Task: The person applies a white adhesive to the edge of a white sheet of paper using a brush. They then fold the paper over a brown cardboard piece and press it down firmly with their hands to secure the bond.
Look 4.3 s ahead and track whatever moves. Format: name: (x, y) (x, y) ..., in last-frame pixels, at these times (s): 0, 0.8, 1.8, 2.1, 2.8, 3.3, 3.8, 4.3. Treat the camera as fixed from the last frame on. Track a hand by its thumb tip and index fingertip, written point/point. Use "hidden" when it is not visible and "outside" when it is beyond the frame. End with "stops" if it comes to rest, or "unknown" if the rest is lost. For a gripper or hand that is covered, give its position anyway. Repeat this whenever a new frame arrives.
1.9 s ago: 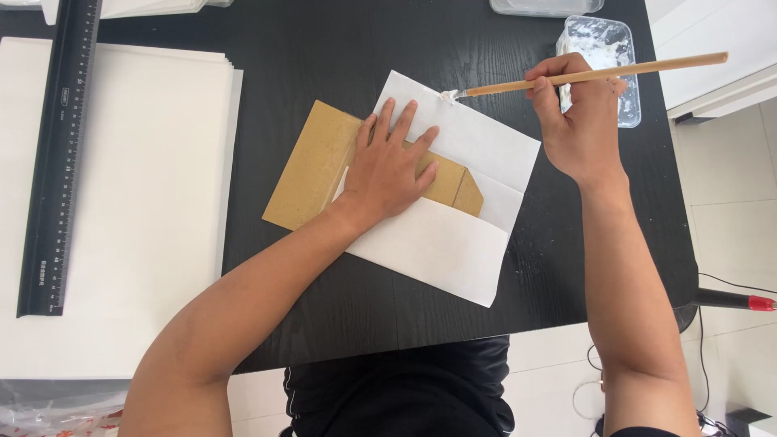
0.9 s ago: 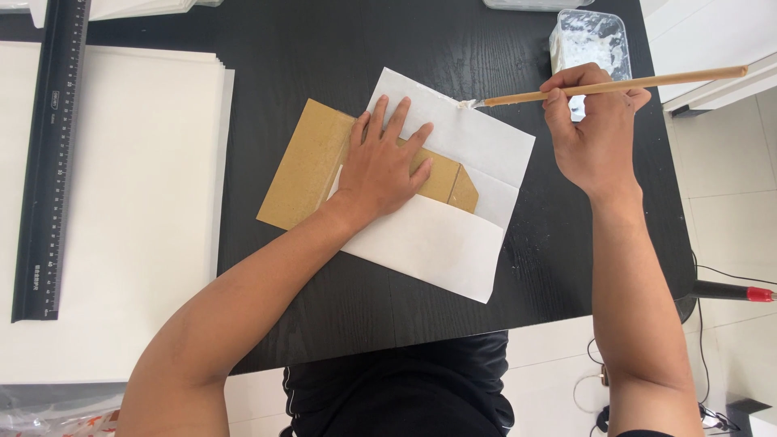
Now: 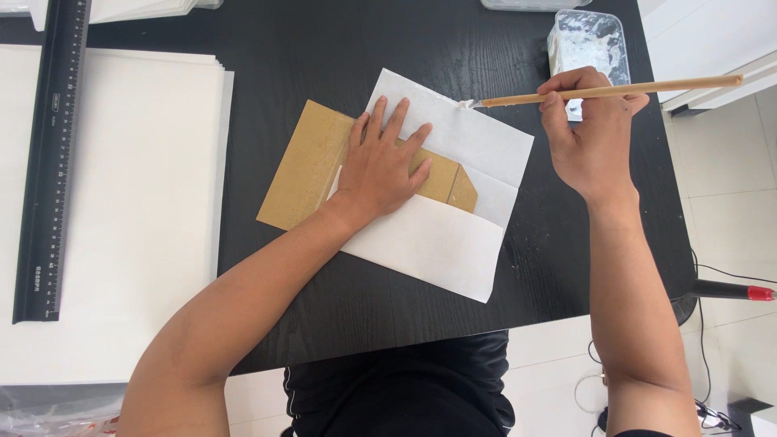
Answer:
long wooden-handled glue brush: (601, 92) (641, 120) (668, 158) (667, 155) (648, 156) (670, 159) (739, 94) (731, 86)
right hand: (549, 91)/(543, 95) (595, 117)/(585, 121) (634, 149)/(623, 150) (634, 142)/(625, 145) (609, 146)/(601, 142) (641, 152)/(632, 150) (711, 86)/(697, 96) (699, 77)/(668, 106)

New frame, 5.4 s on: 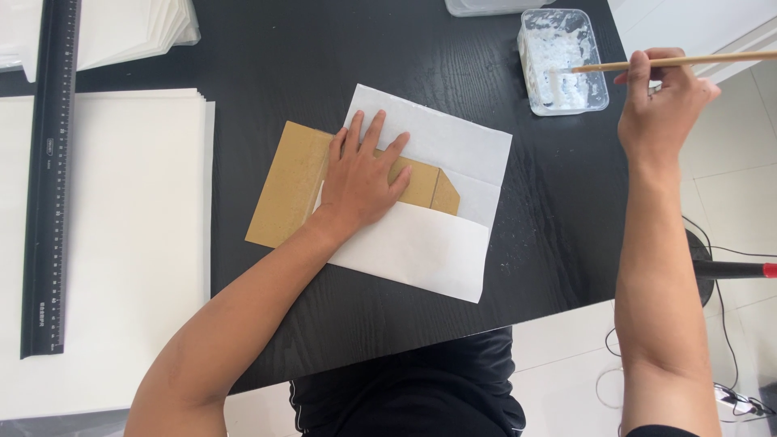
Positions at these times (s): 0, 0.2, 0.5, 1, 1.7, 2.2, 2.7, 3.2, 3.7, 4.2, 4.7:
long wooden-handled glue brush: (675, 61) (669, 58) (666, 57) (670, 52) (659, 31) (654, 19) (675, 20) (642, 108) (640, 148) (644, 151) (647, 154)
right hand: (640, 48)/(619, 83) (644, 43)/(632, 63) (633, 39)/(619, 65) (640, 38)/(633, 49) (627, 25)/(617, 38) (616, 10)/(610, 27) (665, 6)/(652, 19) (641, 93)/(627, 102) (618, 135)/(611, 137) (623, 138)/(616, 141) (626, 142)/(620, 144)

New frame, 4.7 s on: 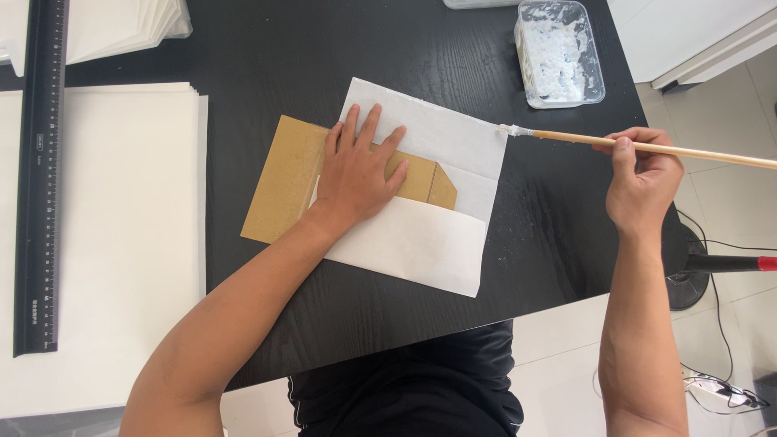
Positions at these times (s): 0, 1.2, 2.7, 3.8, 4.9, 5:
long wooden-handled glue brush: (643, 147) (573, 116) (515, 81) (477, 91) (514, 109) (518, 111)
right hand: (623, 135)/(617, 137) (551, 109)/(547, 109) (483, 67)/(487, 73) (448, 84)/(451, 88) (481, 108)/(481, 103) (483, 111)/(483, 104)

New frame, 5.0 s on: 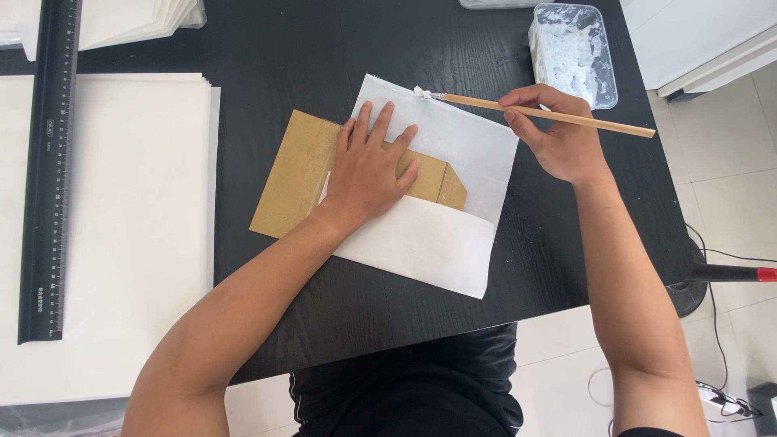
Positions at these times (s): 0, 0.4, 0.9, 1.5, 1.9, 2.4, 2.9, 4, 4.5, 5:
long wooden-handled glue brush: (534, 112) (549, 121) (576, 133) (603, 148) (619, 156) (640, 171) (686, 139) outside (401, 53) (408, 51)
right hand: (499, 111)/(499, 104) (514, 121)/(512, 113) (550, 133)/(543, 128) (575, 143)/(569, 141) (590, 151)/(584, 144) (607, 167)/(603, 155) (679, 135)/(664, 129) outside (408, 62)/(386, 65) (399, 61)/(394, 72)

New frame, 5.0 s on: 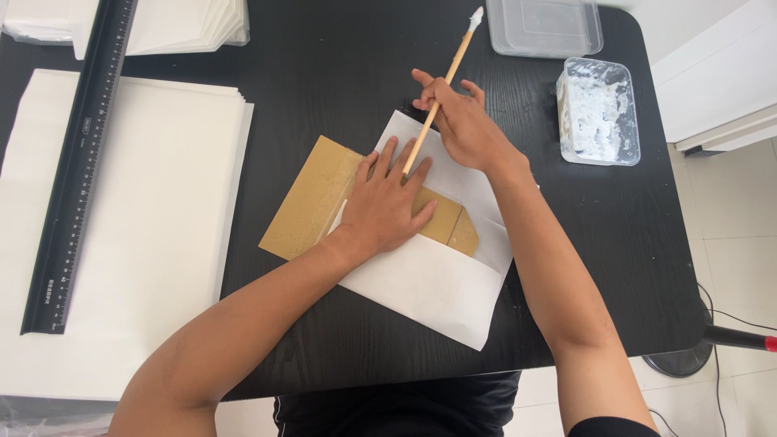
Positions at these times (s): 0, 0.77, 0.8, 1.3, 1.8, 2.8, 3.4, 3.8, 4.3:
long wooden-handled glue brush: (442, 92) (493, 112) (494, 113) (681, 52) (571, 73) (715, 57) (724, 65) (705, 70) (726, 57)
right hand: (433, 101)/(426, 110) (498, 118)/(482, 131) (499, 119)/(483, 133) (613, 42)/(584, 53) (520, 80)/(510, 88) (717, 46)/(710, 53) (724, 57)/(720, 66) (705, 66)/(691, 82) (737, 42)/(730, 50)

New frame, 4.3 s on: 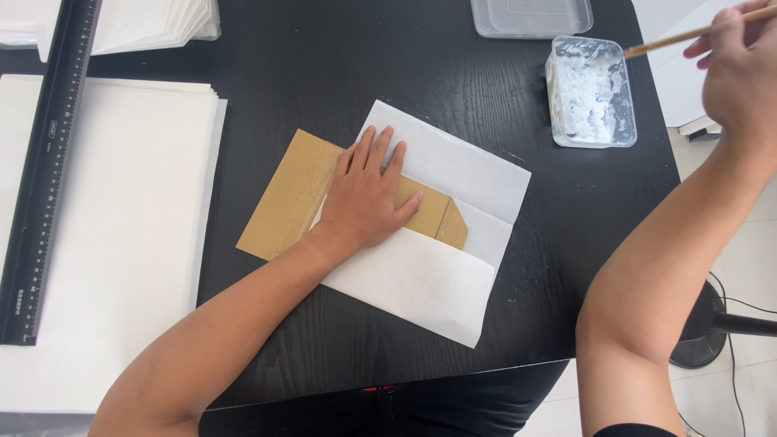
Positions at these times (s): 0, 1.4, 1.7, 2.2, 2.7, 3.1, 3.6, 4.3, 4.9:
long wooden-handled glue brush: (722, 27) (502, 62) (615, 13) (712, 33) (693, 29) (687, 26) (681, 19) (682, 27) (694, 14)
right hand: (734, 10)/(726, 19) (447, 67)/(451, 102) outside/(620, 9) (691, 32)/(678, 36) (671, 24)/(657, 42) (669, 20)/(652, 38) (654, 16)/(638, 35) (665, 23)/(641, 50) (654, 21)/(632, 46)

